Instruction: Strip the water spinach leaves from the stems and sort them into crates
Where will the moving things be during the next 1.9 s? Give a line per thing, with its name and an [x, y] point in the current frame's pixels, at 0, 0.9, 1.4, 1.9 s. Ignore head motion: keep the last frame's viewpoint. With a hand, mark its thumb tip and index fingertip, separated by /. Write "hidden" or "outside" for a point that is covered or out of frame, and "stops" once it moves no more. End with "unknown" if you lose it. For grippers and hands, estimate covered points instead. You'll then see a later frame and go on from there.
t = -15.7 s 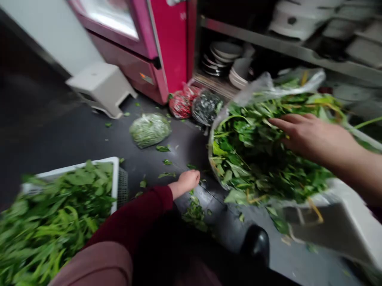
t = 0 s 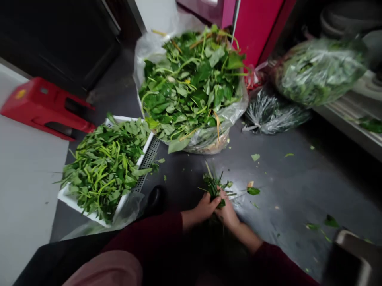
bunch of leaf and stem scraps: [215, 189] [220, 212] [226, 202] [228, 179]
left hand: [218, 195]/[218, 189] [199, 175]/[201, 168] [219, 224]/[221, 221] [201, 168]/[200, 167]
right hand: [214, 201]/[213, 184] [258, 216]/[256, 202] unknown

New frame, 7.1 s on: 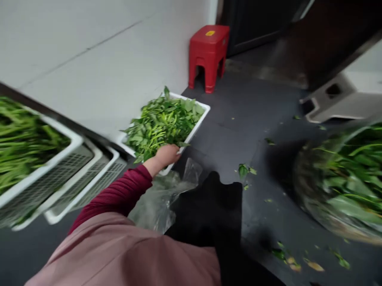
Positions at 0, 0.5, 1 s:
empty clear plastic bag: [161, 199] [220, 210] [374, 239]

